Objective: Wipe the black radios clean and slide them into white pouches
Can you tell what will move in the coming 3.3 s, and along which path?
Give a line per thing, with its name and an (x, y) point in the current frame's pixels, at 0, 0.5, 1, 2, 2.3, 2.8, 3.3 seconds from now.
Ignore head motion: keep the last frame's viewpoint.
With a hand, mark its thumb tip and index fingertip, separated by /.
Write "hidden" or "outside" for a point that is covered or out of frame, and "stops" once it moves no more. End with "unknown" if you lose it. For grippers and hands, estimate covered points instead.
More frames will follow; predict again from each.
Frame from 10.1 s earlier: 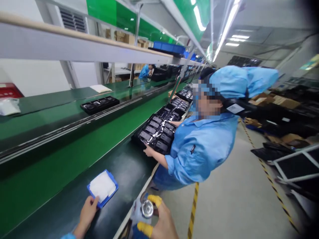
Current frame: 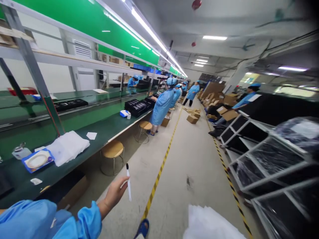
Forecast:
white pen-like tool with black tip: (129, 182) (94, 163) (71, 170) hidden hidden hidden hidden
small white wipe: hidden hidden hidden hidden (118, 122) (119, 123) (123, 116)
left hand: (127, 183)/(129, 179) (97, 162)/(95, 162) (76, 167)/(73, 168) (115, 118)/(118, 119) (116, 121)/(117, 121) (117, 122)/(118, 122) (121, 114)/(122, 115)

